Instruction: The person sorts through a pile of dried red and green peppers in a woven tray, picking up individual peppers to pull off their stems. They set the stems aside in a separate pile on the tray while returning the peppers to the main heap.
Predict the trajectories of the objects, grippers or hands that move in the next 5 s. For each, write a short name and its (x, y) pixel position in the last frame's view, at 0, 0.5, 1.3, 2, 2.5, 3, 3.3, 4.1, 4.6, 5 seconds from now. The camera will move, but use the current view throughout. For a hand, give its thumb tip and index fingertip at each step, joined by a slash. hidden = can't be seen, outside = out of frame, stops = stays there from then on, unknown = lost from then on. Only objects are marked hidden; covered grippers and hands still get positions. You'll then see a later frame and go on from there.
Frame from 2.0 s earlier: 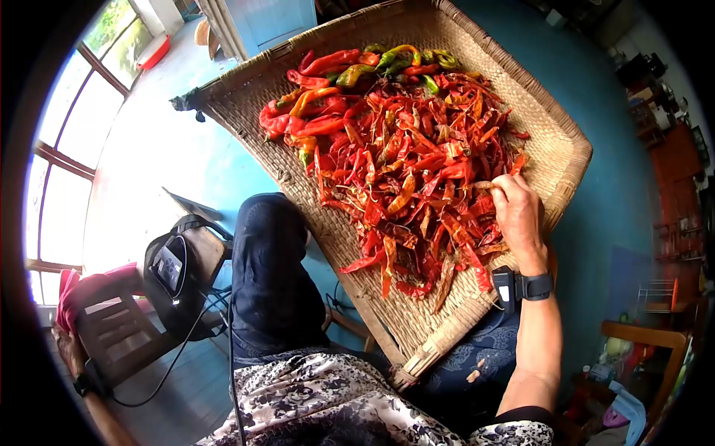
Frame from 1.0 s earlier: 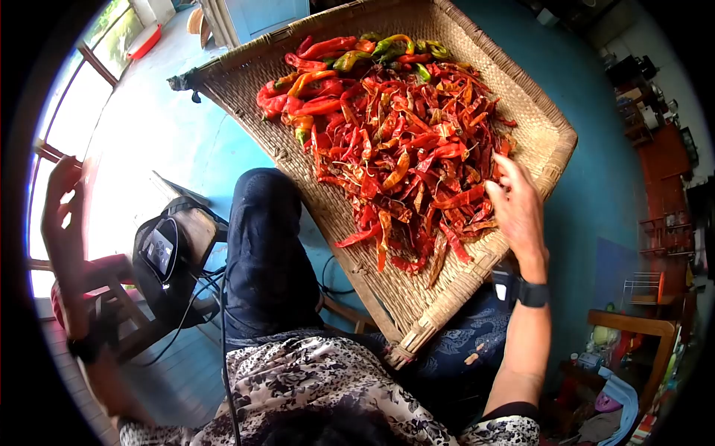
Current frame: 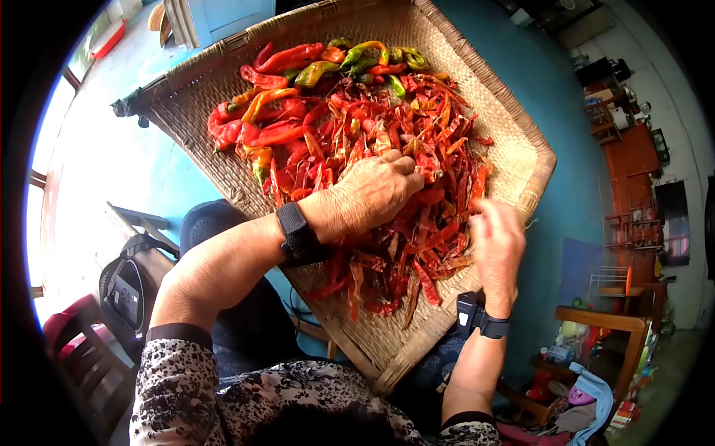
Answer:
dried orange-red pepper: (479, 182) (479, 182) (479, 182) (481, 182) (474, 187) (550, 224) hidden hidden hidden hidden
left hand: (401, 191)/(407, 184) (410, 184)/(414, 172) (409, 196)/(412, 185) (407, 197)/(407, 187) (421, 193)/(420, 173) (427, 218)/(428, 204) (418, 217)/(423, 207) unknown
right hand: (476, 218)/(484, 198) (489, 217)/(490, 214) (499, 221)/(504, 217) (479, 192)/(494, 173) (456, 204)/(457, 198) (547, 215)/(538, 210) (545, 235)/(551, 230) (508, 213)/(514, 200) (530, 243)/(538, 233) (462, 259)/(466, 248)

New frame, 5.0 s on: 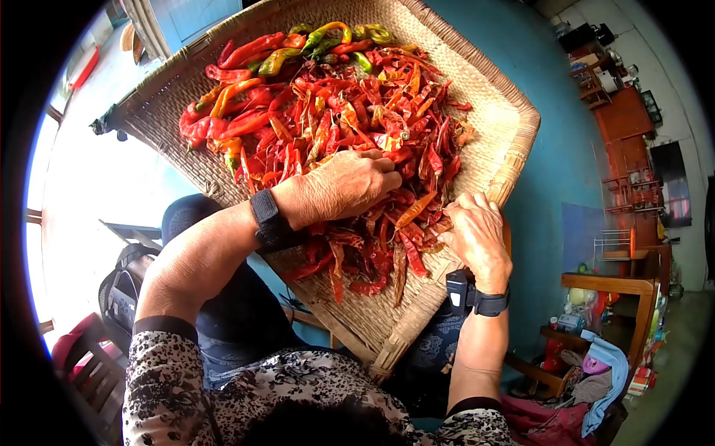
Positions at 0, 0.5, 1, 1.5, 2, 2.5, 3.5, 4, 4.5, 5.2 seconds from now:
dried brownish pepper: (442, 226) (523, 176) (529, 188) hidden hidden hidden hidden hidden hidden hidden
dried red pepper: hidden hidden hidden (436, 159) (474, 156) hidden hidden hidden hidden hidden
dried orange pepper: hidden hidden hidden hidden (417, 168) (417, 168) (417, 168) (449, 168) (483, 169) hidden
left hand: (379, 191)/(384, 183) (379, 193)/(381, 183) (378, 194)/(378, 185) (377, 197)/(378, 187) (375, 189)/(378, 181) (376, 201)/(378, 184) (384, 171)/(403, 150) (361, 166)/(380, 151) (378, 143)/(398, 118) (380, 150)/(393, 135)
right hand: (447, 227)/(451, 215) (518, 187)/(517, 187) (526, 197)/(530, 200) (430, 167)/(447, 142) (478, 164)/(483, 153) (500, 169)/(508, 153) (543, 193)/(546, 187) (416, 168)/(424, 138) (489, 159)/(514, 134) (424, 179)/(432, 159)

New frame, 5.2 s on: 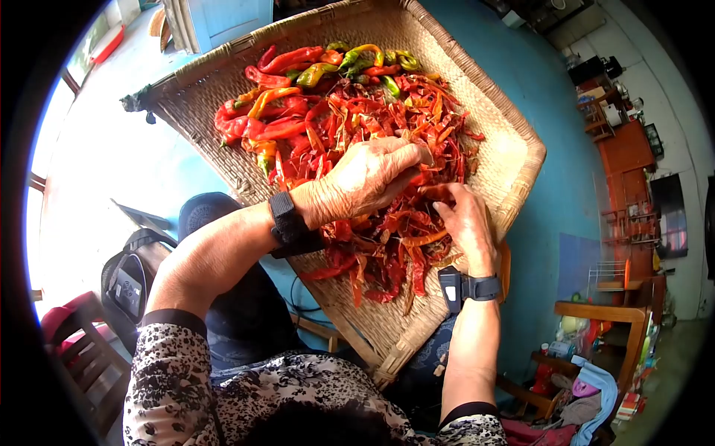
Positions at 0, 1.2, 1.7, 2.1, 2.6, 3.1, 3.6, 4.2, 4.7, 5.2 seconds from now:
thin dried red pepper: hidden hidden hidden hidden (461, 162) (532, 235) hidden hidden hidden hidden
pointed dried orange pepper: hidden hidden hidden hidden (439, 149) (489, 200) (483, 198) hidden hidden hidden
left hand: (413, 170)/(426, 159) (403, 178)/(417, 166) (408, 190)/(419, 183) (404, 208)/(418, 196) (395, 200)/(406, 190) (401, 203)/(413, 194) (395, 200)/(408, 191) (403, 188)/(414, 184) (419, 193)/(428, 185) (403, 182)/(402, 174)
right hand: (440, 200)/(448, 183) (438, 197)/(438, 190) (561, 225)/(562, 225) (451, 185)/(466, 152) (474, 169)/(476, 161) (547, 232)/(556, 226) (490, 203)/(492, 194) (540, 228)/(555, 218) (445, 203)/(448, 200) (519, 216)/(529, 204)

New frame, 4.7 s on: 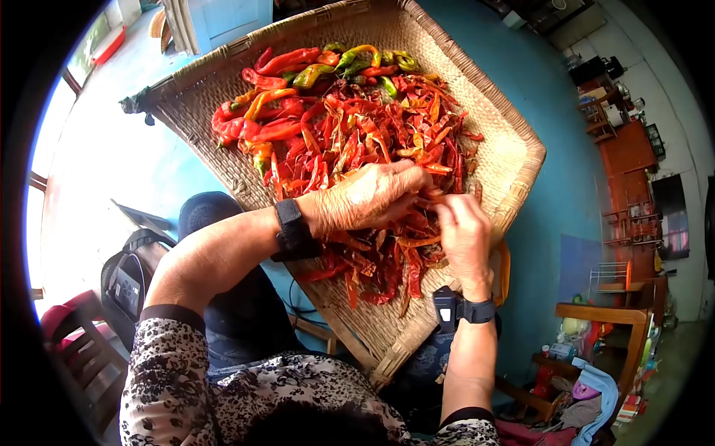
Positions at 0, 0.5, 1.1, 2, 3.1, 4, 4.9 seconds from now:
plump red pepper: hidden hidden (417, 184) (417, 184) (417, 184) (437, 183) (440, 202)
slender dried orange pepper: (419, 241) (419, 241) (419, 241) (419, 241) (416, 241) (549, 227) hidden
left hand: (413, 194)/(423, 186) (398, 183)/(398, 175) (400, 161)/(393, 153) (417, 199)/(422, 179) (393, 185)/(409, 171) (412, 182)/(420, 172) (418, 204)/(437, 179)
right hand: (441, 204)/(444, 201) (518, 217)/(528, 205) (441, 207)/(444, 203) (418, 197)/(425, 179) (422, 240)/(426, 225) (560, 229)/(561, 224) (456, 196)/(450, 207)

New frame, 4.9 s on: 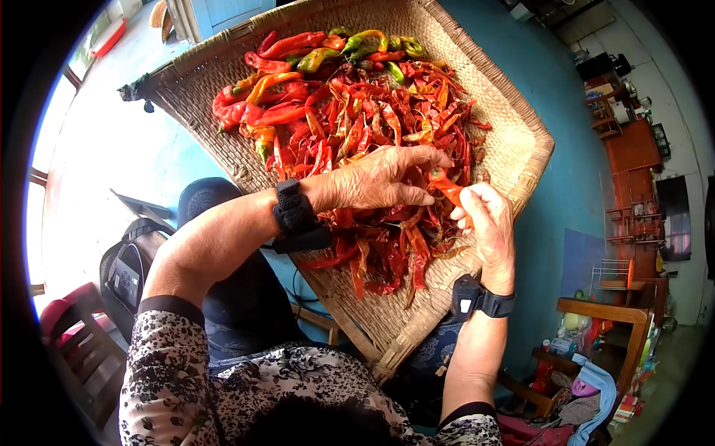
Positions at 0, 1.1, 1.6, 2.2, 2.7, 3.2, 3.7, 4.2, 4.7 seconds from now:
plump red pepper: (449, 191) (263, 49) stops
dried tan pepper: hidden (418, 228) (449, 223) hidden hidden hidden hidden hidden hidden
dried red pepper: hidden hidden hidden hidden (453, 179) (543, 211) hidden hidden hidden
streaked dried red peppers: hidden hidden hidden hidden hidden hidden hidden (439, 191) (564, 205)
left hand: (427, 191)/(447, 166) (386, 197)/(398, 178) (386, 181)/(396, 173) (421, 165)/(428, 150) (419, 175)/(411, 166) (386, 231)/(382, 216) (434, 168)/(429, 170) (418, 136)/(415, 124) (392, 140)/(403, 135)
right hand: (466, 184)/(460, 196) (426, 210)/(428, 200) (462, 197)/(467, 199) (531, 201)/(538, 192) (447, 187)/(454, 175) (544, 210)/(545, 200) (492, 199)/(502, 184) (437, 188)/(433, 186) (586, 216)/(582, 211)

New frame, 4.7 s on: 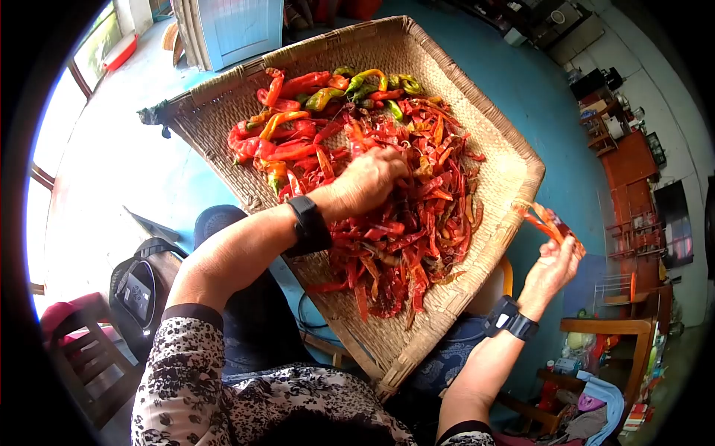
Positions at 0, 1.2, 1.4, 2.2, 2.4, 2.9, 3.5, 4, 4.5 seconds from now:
large orange-red pepper: hidden hidden hidden (457, 199) (438, 219) (444, 218) (457, 218) (466, 214) (402, 70)
left hand: (392, 176)/(401, 170) (373, 155)/(386, 144) (388, 157)/(398, 141) (420, 180)/(420, 163) (431, 226)/(439, 206) (426, 213)/(434, 197) (428, 217)/(432, 203) (418, 222)/(423, 202) (384, 97)/(381, 92)
right hand: (574, 234)/(570, 230) (541, 242)/(551, 236) (532, 224)/(539, 213) (470, 203)/(467, 206) (437, 221)/(439, 215) (449, 221)/(458, 215) (439, 216)/(447, 202) (470, 205)/(460, 203) (444, 207)/(448, 187)

